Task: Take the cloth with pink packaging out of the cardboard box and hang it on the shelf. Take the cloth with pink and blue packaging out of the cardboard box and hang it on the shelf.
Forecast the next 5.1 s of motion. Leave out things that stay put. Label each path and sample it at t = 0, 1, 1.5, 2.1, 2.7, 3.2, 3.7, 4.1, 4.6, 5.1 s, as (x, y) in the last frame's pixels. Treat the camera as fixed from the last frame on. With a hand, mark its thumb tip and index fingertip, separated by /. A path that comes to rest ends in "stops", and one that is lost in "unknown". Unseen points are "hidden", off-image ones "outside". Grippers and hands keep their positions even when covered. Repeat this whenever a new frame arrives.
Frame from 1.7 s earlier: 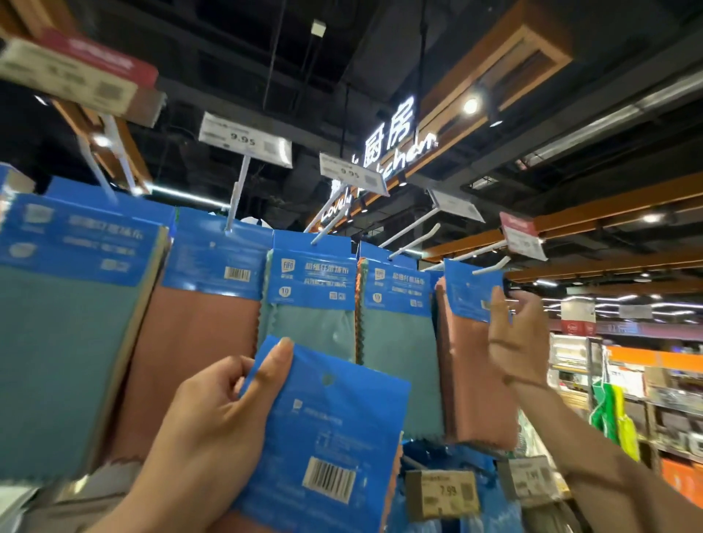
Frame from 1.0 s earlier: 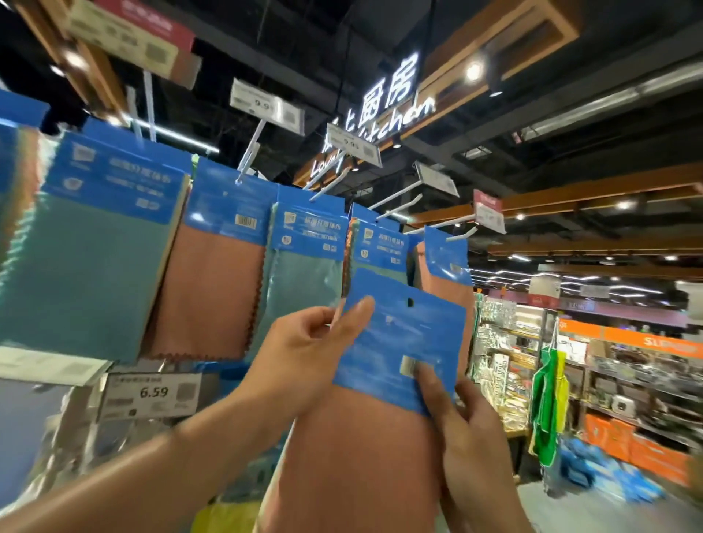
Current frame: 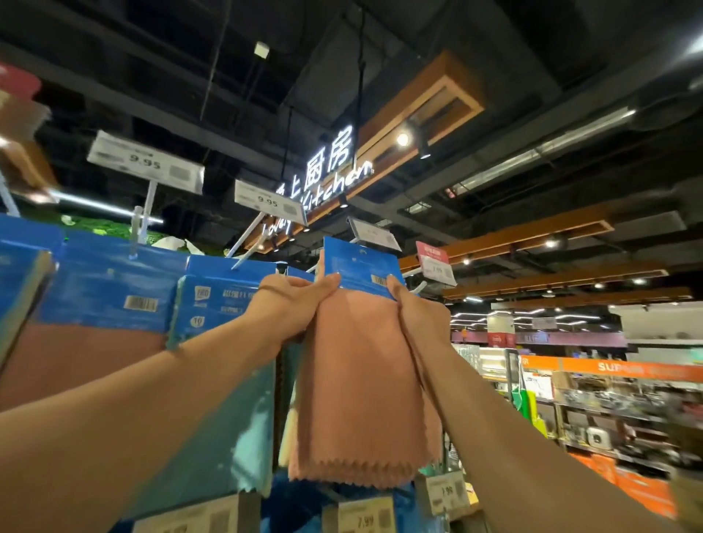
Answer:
pink cloth pack with blue header: (358, 360) (322, 365) (329, 371) (329, 371) hidden hidden hidden hidden hidden hidden
left hand: (340, 270)/(328, 294) (309, 333)/(279, 352) (349, 481)/(304, 491) unknown
right hand: (387, 277)/(390, 305) (347, 303)/(355, 322) (397, 470)/(405, 487) unknown

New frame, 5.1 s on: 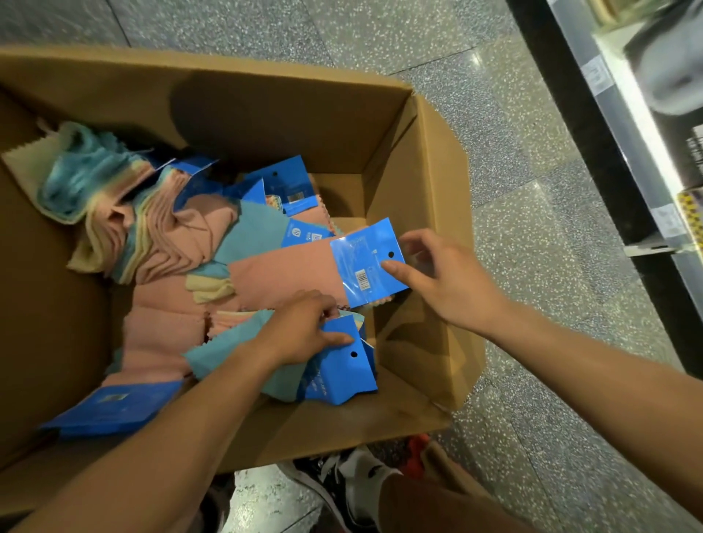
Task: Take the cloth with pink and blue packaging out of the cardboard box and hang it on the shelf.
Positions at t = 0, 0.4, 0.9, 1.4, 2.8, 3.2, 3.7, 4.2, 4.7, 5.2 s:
pink cloth pack with blue header: (316, 273) (317, 265) (359, 274) (325, 287) (328, 235) (276, 120) hidden hidden hidden hidden
teal cloth pack with blue header: (286, 357) (289, 350) (257, 309) (236, 247) (163, 250) hidden hidden hidden hidden hidden
left hand: (353, 338)/(329, 326) (313, 300)/(278, 301) (242, 238)/(245, 246) (189, 192)/(212, 184) (32, 139)/(77, 144) unknown
right hand: (384, 263)/(401, 238) (392, 247)/(401, 244) (387, 265)/(394, 284) (362, 286)/(374, 311) (347, 222)/(367, 215) outside unknown

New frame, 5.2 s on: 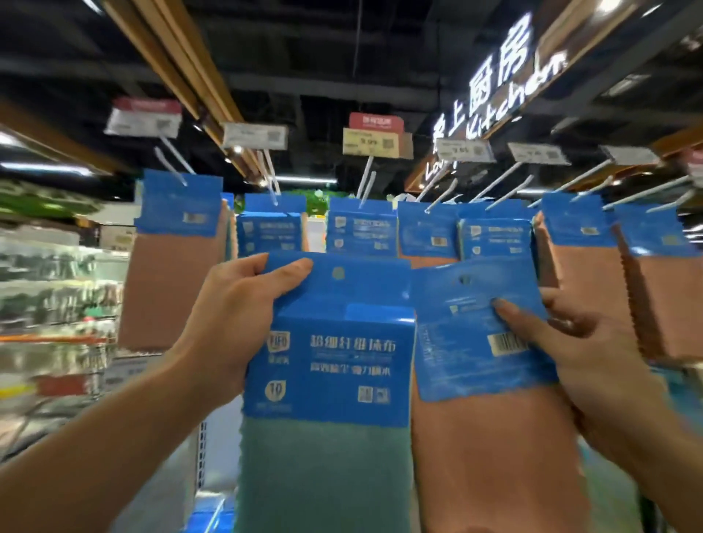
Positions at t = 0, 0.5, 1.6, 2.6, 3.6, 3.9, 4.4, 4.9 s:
pink cloth pack with blue header: (494, 407) (390, 294) (377, 284) (360, 271) stops
teal cloth pack with blue header: (330, 423) (246, 371) (264, 378) (316, 433) (447, 347) (444, 296) (453, 293) (467, 290)
left hand: (311, 263)/(325, 268) (229, 228)/(238, 235) (238, 298)/(251, 301) (292, 303)/(301, 314) (441, 273)/(441, 285) (440, 224)/(437, 250) (439, 223)/(430, 252) (447, 215)/(435, 245)
right hand: (501, 313)/(497, 302) (402, 187)/(411, 200) (378, 209)/(393, 223) (399, 252)/(385, 289) (499, 258)/(489, 261) (484, 212)/(481, 221) (483, 210)/(483, 223) (486, 203)/(493, 220)

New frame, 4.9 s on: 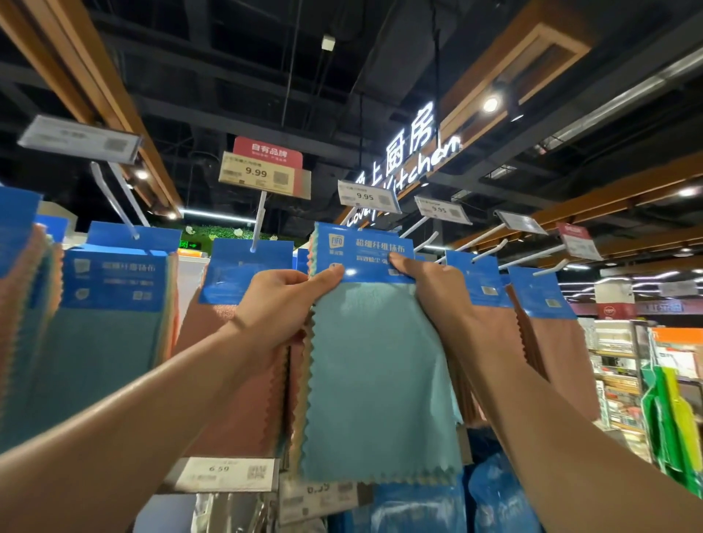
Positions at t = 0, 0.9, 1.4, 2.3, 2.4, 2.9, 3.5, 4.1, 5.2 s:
teal cloth pack with blue header: (373, 349) (331, 348) (330, 342) (330, 342) hidden hidden hidden hidden hidden
left hand: (345, 266)/(332, 301) (314, 310)/(283, 335) (343, 386)/(307, 385) outside unknown
right hand: (390, 254)/(398, 274) (343, 291)/(365, 315) (389, 426)/(403, 420) outside outside unknown

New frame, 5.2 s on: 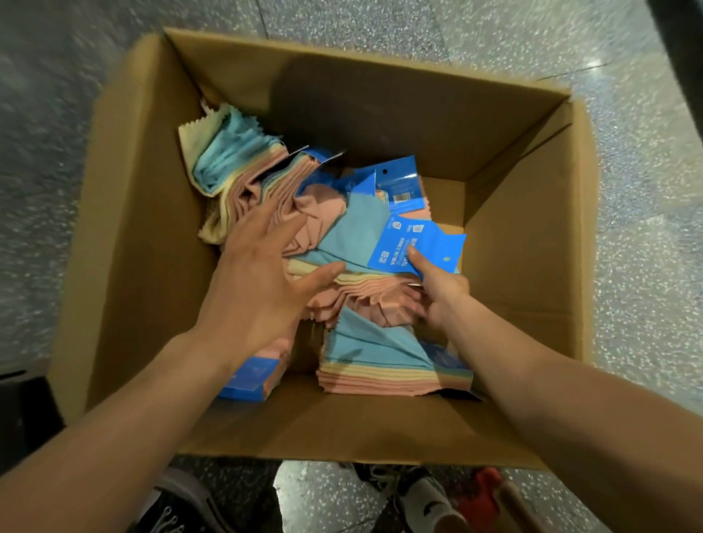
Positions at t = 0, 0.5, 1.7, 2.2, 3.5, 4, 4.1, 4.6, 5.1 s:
teal cloth pack with blue header: (373, 242) (376, 246) (485, 209) (479, 226) hidden hidden hidden hidden hidden
pink cloth pack with blue header: (302, 209) (302, 209) (302, 209) (308, 210) (282, 180) hidden hidden hidden hidden
left hand: (340, 264)/(309, 203) (353, 265)/(324, 203) (344, 177)/(310, 131) (319, 168)/(312, 157) outside unknown
right hand: (401, 249)/(415, 261) (405, 266)/(422, 261) (508, 225)/(527, 212) (505, 239)/(525, 224) outside unknown

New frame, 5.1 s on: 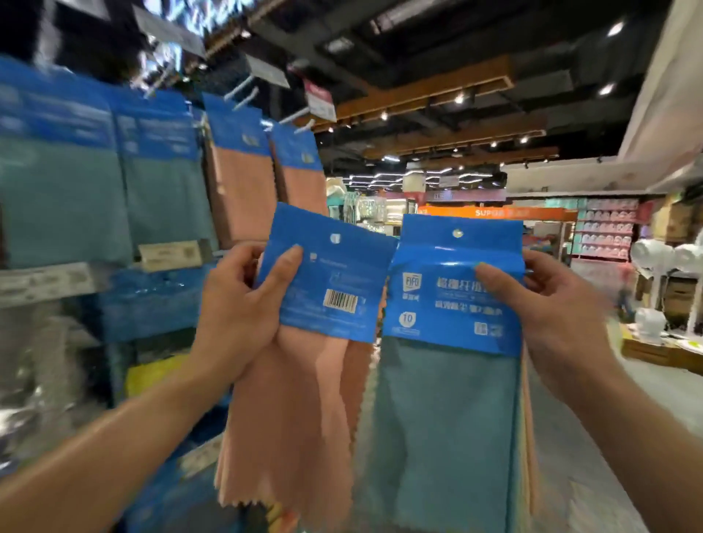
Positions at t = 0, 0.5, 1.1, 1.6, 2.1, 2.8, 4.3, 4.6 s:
teal cloth pack with blue header: (453, 368) (264, 312) (22, 223) outside outside outside outside outside
pink cloth pack with blue header: (310, 357) (44, 328) outside outside outside outside outside outside
left hand: (292, 248)/(290, 260) outside unknown
right hand: (483, 274)/(486, 251) (282, 189)/(305, 166) outside/(57, 78) outside outside outside outside outside

